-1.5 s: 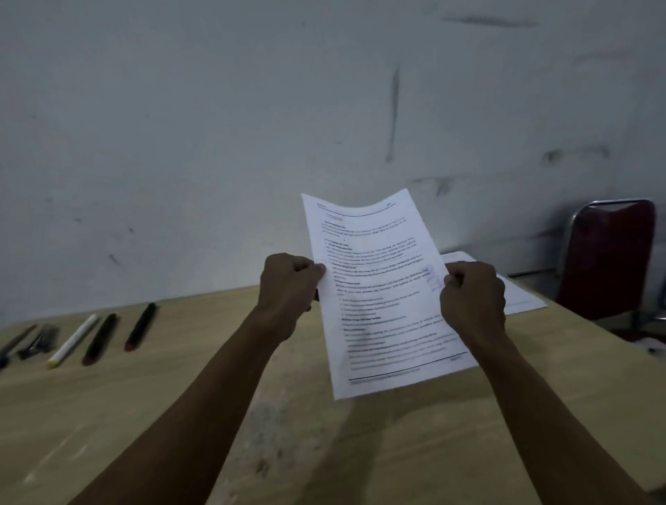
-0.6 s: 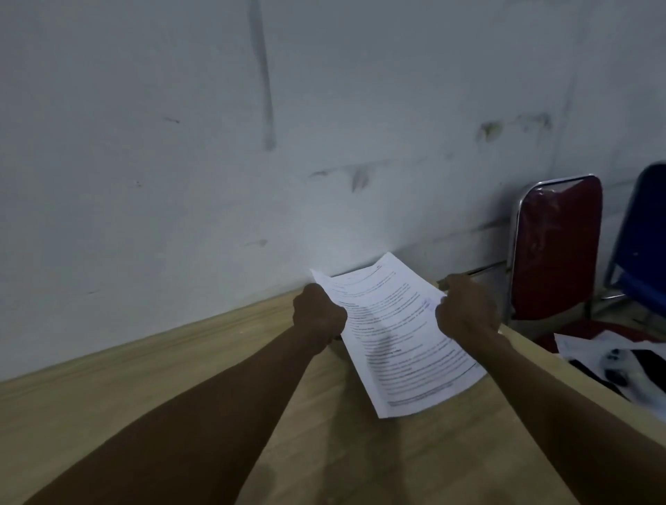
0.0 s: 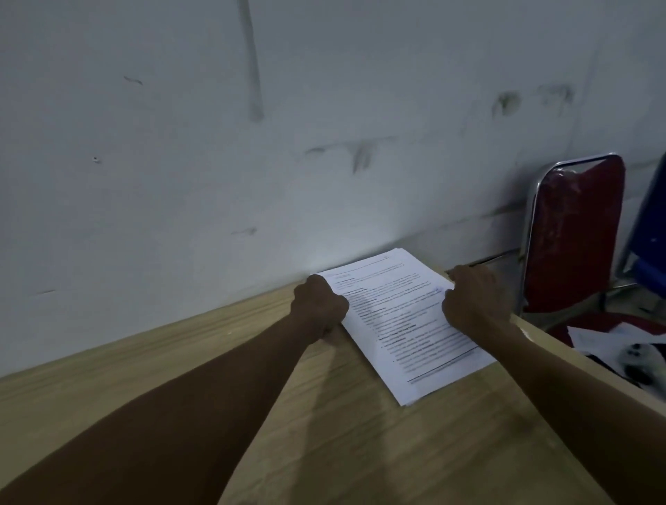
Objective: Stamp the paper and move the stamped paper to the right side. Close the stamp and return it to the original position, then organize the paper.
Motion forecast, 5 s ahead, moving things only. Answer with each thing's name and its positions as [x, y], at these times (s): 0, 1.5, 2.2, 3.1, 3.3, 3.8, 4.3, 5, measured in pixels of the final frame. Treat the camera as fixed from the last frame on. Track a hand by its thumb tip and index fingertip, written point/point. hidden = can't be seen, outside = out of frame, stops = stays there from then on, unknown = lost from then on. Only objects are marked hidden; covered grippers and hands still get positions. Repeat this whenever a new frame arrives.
red-handled stamp: hidden outside outside outside outside [233, 476] [294, 313] [295, 290]
left hand: [341, 302]/[336, 297] outside outside outside outside outside/[180, 482] [237, 368]/[240, 361] [242, 347]/[247, 339]
right hand: [448, 291]/[455, 280] outside outside outside outside outside/[242, 478] [290, 328]/[304, 330] [293, 308]/[315, 292]

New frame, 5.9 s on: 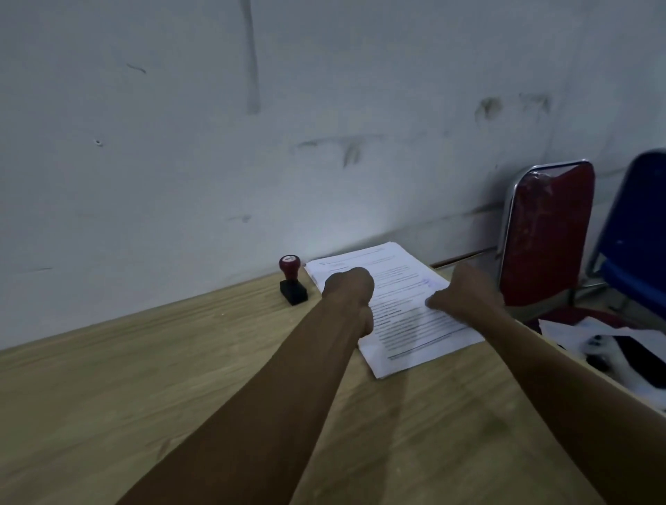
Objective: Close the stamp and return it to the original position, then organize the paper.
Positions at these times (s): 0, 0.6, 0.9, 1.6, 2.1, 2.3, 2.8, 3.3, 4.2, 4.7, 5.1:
stack of printed papers: [398, 304] [409, 271] [426, 248] [386, 285] [399, 286] [416, 290] [417, 340] [385, 308] [380, 309] [380, 308] [385, 301]
left hand: [369, 294]/[370, 289] [372, 304]/[357, 302] [349, 278]/[351, 265] [305, 288]/[301, 273] [318, 297]/[327, 278] [331, 296]/[342, 278] [362, 330]/[367, 322] [343, 302]/[340, 294] [350, 291]/[339, 304] [345, 303]/[341, 303] [328, 310]/[324, 317]
right hand: [427, 302]/[452, 285] [474, 290]/[469, 277] [500, 302]/[499, 282] [466, 297]/[473, 286] [467, 323]/[462, 290] [488, 295]/[476, 281] [462, 309]/[465, 308] [418, 283]/[427, 281] [422, 286]/[426, 260] [421, 287]/[428, 259] [392, 303]/[390, 276]

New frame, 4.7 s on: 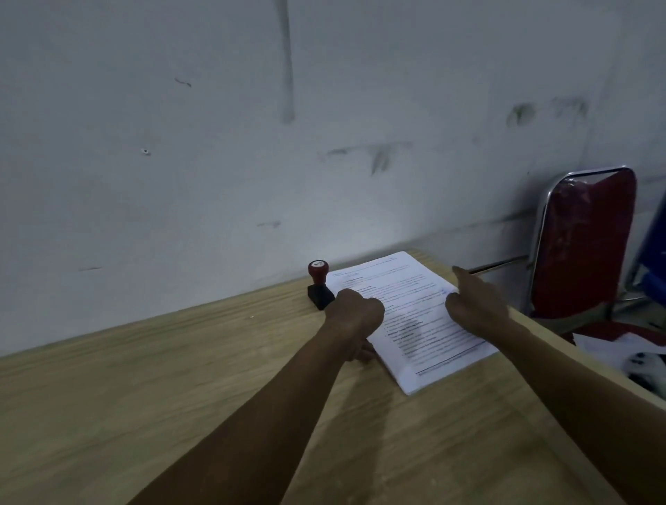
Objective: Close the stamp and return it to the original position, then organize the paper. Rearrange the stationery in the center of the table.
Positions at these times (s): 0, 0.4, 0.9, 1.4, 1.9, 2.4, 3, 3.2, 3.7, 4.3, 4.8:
stack of printed papers: [408, 317] [423, 275] stops
left hand: [373, 310]/[369, 311] [358, 317]/[352, 324] [124, 434]/[135, 436] outside outside outside outside outside outside outside outside
right hand: [450, 296]/[457, 268] [421, 312]/[419, 285] [221, 417]/[227, 385] outside outside outside outside outside outside outside outside

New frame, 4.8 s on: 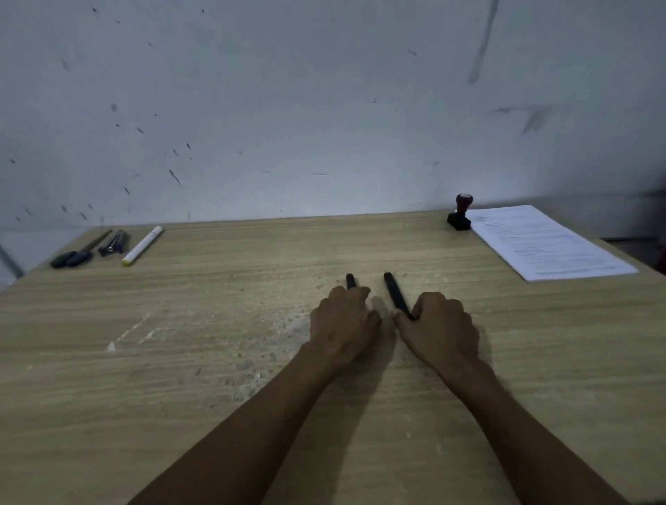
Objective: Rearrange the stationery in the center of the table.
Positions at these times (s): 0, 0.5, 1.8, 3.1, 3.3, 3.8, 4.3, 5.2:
black marker with red end: [354, 287] [361, 309] stops
white marker with yellow end: [143, 246] [143, 246] [139, 242] [263, 293] [284, 308] [285, 318] [286, 316] [282, 301]
small metal and purple stapler: [113, 244] [113, 244] hidden [207, 295] [221, 303] [236, 309] [238, 309] [221, 330]
left hand: [376, 304]/[366, 287] [347, 286]/[329, 269] [108, 223]/[101, 228] [213, 293]/[194, 303] [229, 298]/[208, 310] [243, 315]/[225, 312] [248, 316]/[228, 310] [186, 280]/[172, 274]
right hand: [394, 307]/[414, 316] [373, 294]/[396, 282] [127, 240]/[141, 240] [250, 299]/[266, 302] [270, 312]/[288, 312] [271, 321]/[289, 322] [271, 319]/[291, 322] [229, 292]/[252, 287]

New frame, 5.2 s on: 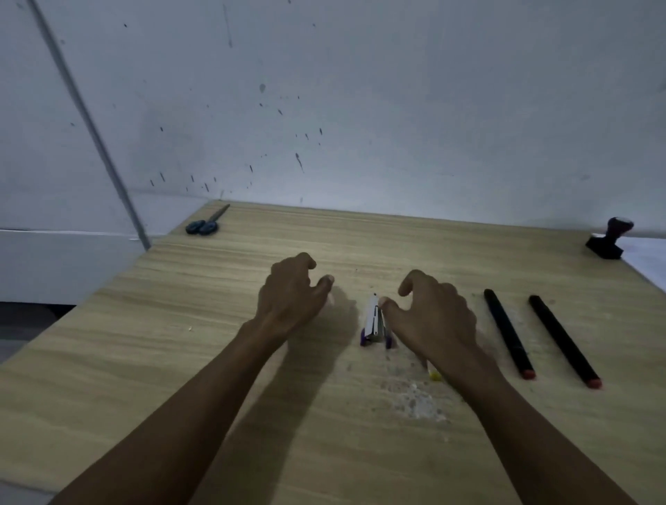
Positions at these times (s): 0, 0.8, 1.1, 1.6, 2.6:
blue-handled scissors: [208, 223] [210, 217] [212, 222] [256, 264] [315, 337]
left hand: [332, 270]/[312, 261] [217, 225]/[206, 219] [222, 228]/[210, 219] [272, 274]/[263, 270] [338, 361]/[320, 341]
right hand: [382, 291]/[402, 289] [278, 248]/[289, 244] [281, 252]/[292, 247] [309, 276]/[321, 273] [398, 346]/[410, 342]

